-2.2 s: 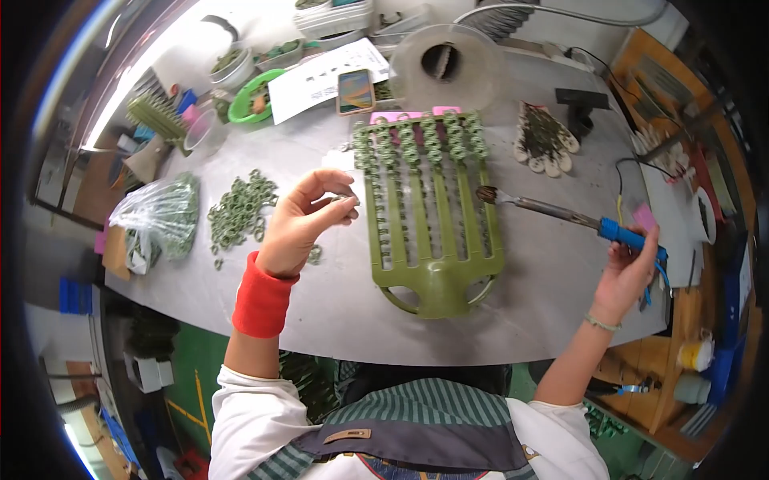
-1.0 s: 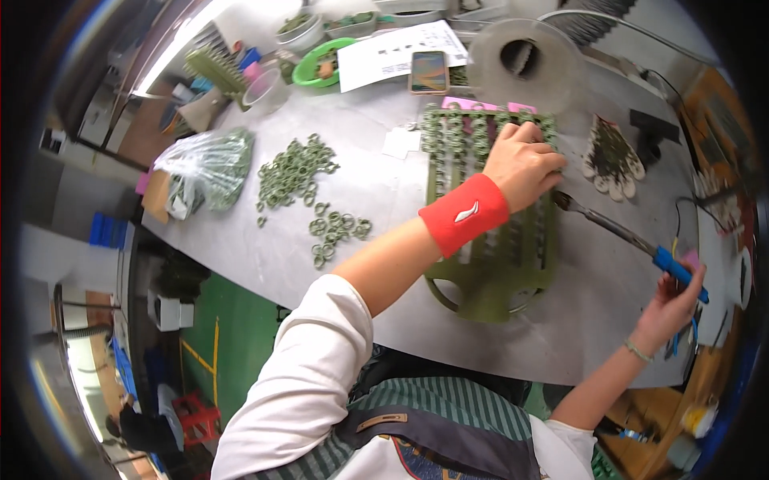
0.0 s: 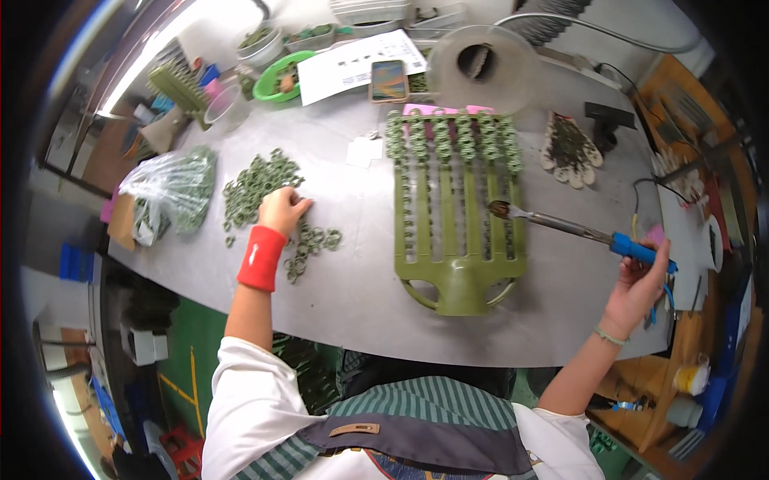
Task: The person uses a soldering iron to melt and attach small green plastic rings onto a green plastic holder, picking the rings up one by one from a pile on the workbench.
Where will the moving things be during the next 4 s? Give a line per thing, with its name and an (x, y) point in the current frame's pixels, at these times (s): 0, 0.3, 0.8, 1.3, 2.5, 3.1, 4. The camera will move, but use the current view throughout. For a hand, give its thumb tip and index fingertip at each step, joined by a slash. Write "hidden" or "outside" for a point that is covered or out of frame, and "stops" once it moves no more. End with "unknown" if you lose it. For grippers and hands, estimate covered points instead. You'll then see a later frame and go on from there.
soldering iron with blue handle: (589, 233) (593, 230) (587, 225) (575, 212) (576, 234) (575, 230) (568, 234)
small green plastic ring: (298, 198) (374, 170) (457, 165) (500, 168) (492, 166) stops
small green plastic ring: hidden hidden hidden hidden (303, 194) (337, 190) (374, 182)
left hand: (310, 202)/(296, 205) (375, 174)/(377, 160) (457, 170)/(461, 164) (496, 169)/(503, 159) (302, 199)/(307, 188) (337, 187)/(346, 175) (379, 168)/(386, 169)
right hand: (668, 245)/(645, 244) (666, 245)/(642, 244) (655, 238)/(633, 239) (638, 226)/(617, 227) (659, 247)/(637, 244) (654, 245)/(632, 244) (646, 247)/(623, 249)

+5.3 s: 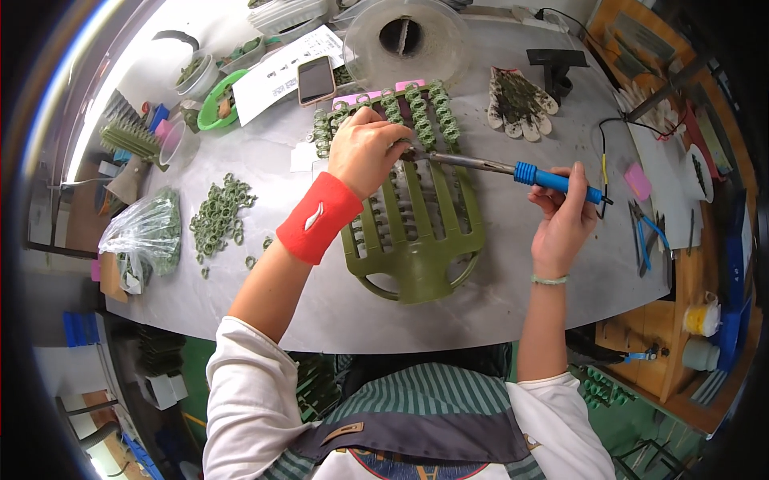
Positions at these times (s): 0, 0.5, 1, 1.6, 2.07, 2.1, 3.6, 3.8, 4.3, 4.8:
soldering iron with blue handle: (502, 168) (519, 197) (512, 210) (503, 205) (481, 191) (479, 190) (462, 209) (464, 210) (454, 191) (443, 180)
small green plastic ring: hidden hidden hidden (264, 180) (369, 145) (370, 144) (376, 150) (376, 150) hidden hidden
small green plastic ring: hidden hidden hidden hidden hidden hidden (245, 184) (256, 186) (343, 158) (352, 157)
left hand: (404, 146)/(409, 135) (315, 129)/(314, 119) (256, 205)/(253, 199) (268, 183)/(260, 179) (369, 151)/(369, 139) (372, 151)/(372, 138) (252, 186)/(254, 172) (256, 187)/(265, 179) (342, 164)/(350, 153) (354, 157)/(355, 148)
right hand: (581, 168)/(557, 175) (609, 191)/(587, 199) (612, 207)/(593, 215) (602, 208)/(581, 214) (557, 195)/(537, 197) (554, 194)/(533, 196) (555, 208)/(532, 215) (557, 209)/(534, 216) (534, 190)/(513, 193) (513, 180)/(495, 184)

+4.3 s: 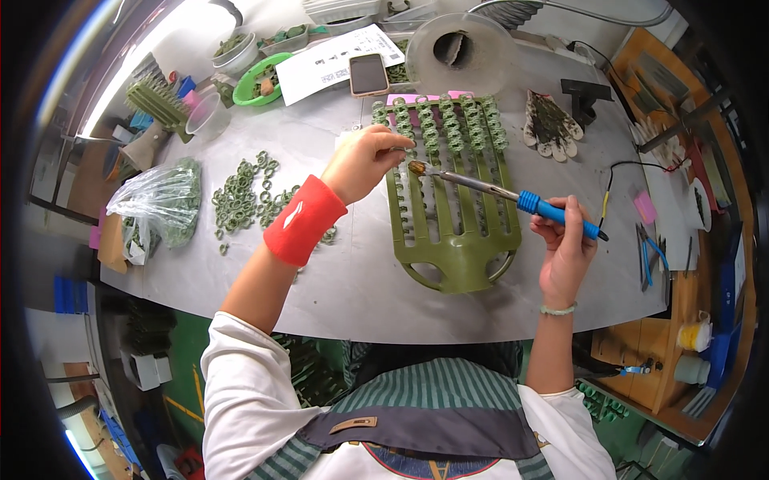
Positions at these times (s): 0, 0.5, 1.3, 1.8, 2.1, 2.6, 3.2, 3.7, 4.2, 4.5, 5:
soldering iron with blue handle: (506, 194) (496, 184) (493, 215) (482, 191) (470, 182) (478, 206) (490, 203) (479, 193) (486, 213) stops
small green plastic ring: hidden hidden (268, 187) (381, 150) (388, 153) (384, 158) (384, 158) hidden hidden hidden hidden
small green plastic ring: hidden hidden hidden hidden hidden hidden (346, 172) (389, 166) stops
left hand: (399, 156)/(407, 147) (408, 152)/(411, 143) (277, 194)/(262, 193) (381, 157)/(383, 146) (389, 156)/(392, 146) (270, 170)/(278, 165) (351, 180)/(350, 169) (388, 169)/(391, 159) (261, 197)/(253, 194) (269, 206)/(264, 203) (260, 196)/(265, 184)
right hand: (574, 202)/(555, 203) (556, 192)/(539, 194) (576, 213)/(554, 218) (550, 193)/(531, 196) (537, 185)/(516, 189) (561, 201)/(537, 210) (565, 203)/(543, 208) (546, 191)/(525, 198) (567, 206)/(544, 214) (567, 206)/(544, 213) (573, 207)/(550, 214)

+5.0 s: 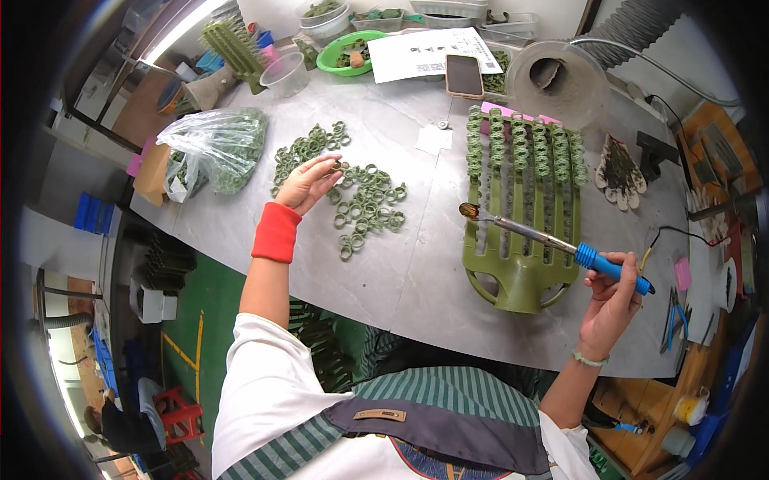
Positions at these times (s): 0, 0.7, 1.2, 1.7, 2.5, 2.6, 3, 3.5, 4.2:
soldering iron with blue handle: (561, 245) (577, 226) (581, 240) (575, 246) (594, 228) (592, 226) (595, 251) stops
small green plastic ring: (338, 166) (501, 173) (497, 173) (494, 173) hidden hidden hidden hidden hidden
small green plastic ring: hidden hidden hidden (333, 157) (525, 177) (522, 176) stops
left hand: (330, 166)/(337, 155) (497, 174)/(503, 164) (489, 162)/(491, 147) (341, 161)/(330, 159) (521, 178)/(528, 170) (518, 177)/(525, 169) (427, 126)/(424, 122) (353, 159)/(358, 156) (339, 152)/(347, 144)
right hand: (634, 257)/(612, 258) (634, 245)/(615, 243) (648, 258)/(629, 257) (646, 261)/(626, 261) (649, 248)/(631, 246) (649, 247)/(631, 246) (661, 269)/(642, 269) stops

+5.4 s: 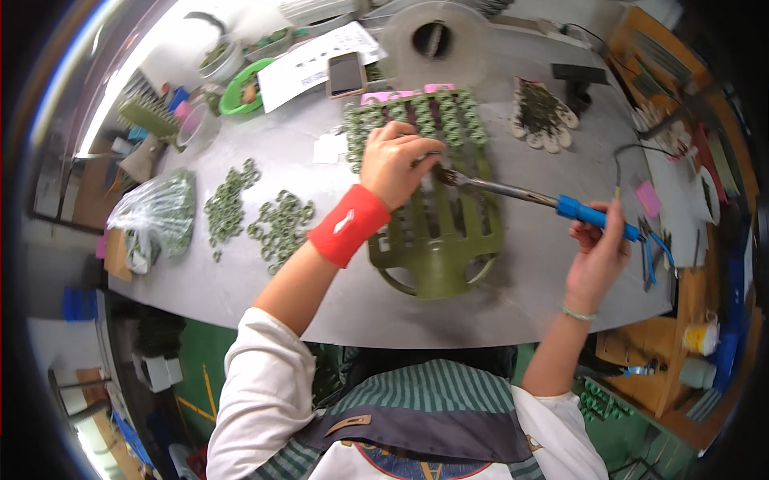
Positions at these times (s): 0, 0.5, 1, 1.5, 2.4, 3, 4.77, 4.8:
soldering iron with blue handle: (542, 199) (542, 213) (544, 215) (545, 217) (546, 217) (549, 218) (563, 217) (564, 217)
left hand: (436, 159)/(440, 147) (288, 218)/(290, 212) (296, 206)/(296, 194) (317, 203)/(314, 189) (313, 191)/(305, 192) (322, 210)/(311, 200) (319, 207)/(321, 191) (316, 203)/(318, 187)
right hand: (619, 205)/(597, 209) (630, 217)/(606, 218) (632, 219)/(608, 220) (634, 220)/(610, 222) (637, 221)/(612, 223) (639, 224)/(614, 226) (647, 226)/(624, 229) (648, 226)/(625, 229)

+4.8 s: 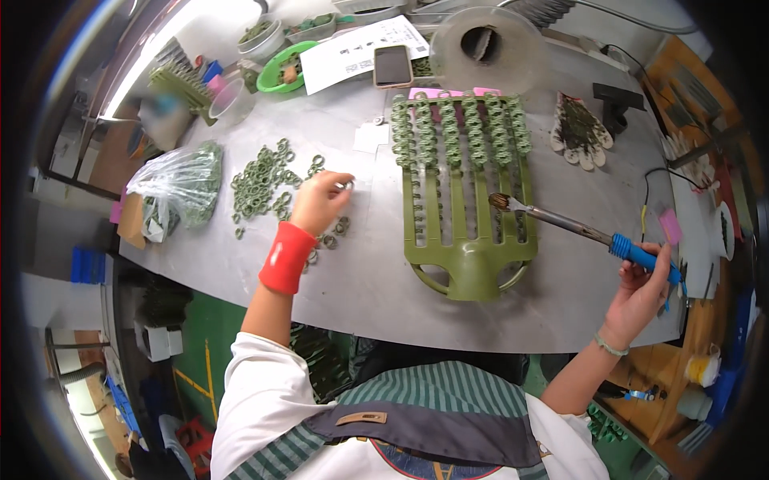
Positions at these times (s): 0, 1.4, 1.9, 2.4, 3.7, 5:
soldering iron with blue handle: (591, 233) (602, 233) (604, 239) (612, 229) (596, 241) (590, 231)
small green plastic ring: hidden hidden (325, 145) (520, 168) (525, 172) hidden
small green plastic ring: hidden hidden hidden hidden (305, 184) (502, 175)
left hand: (346, 193)/(350, 178) (335, 132)/(331, 127) (317, 142)/(325, 136) (516, 174)/(522, 163) (312, 190)/(305, 182) (497, 174)/(505, 164)

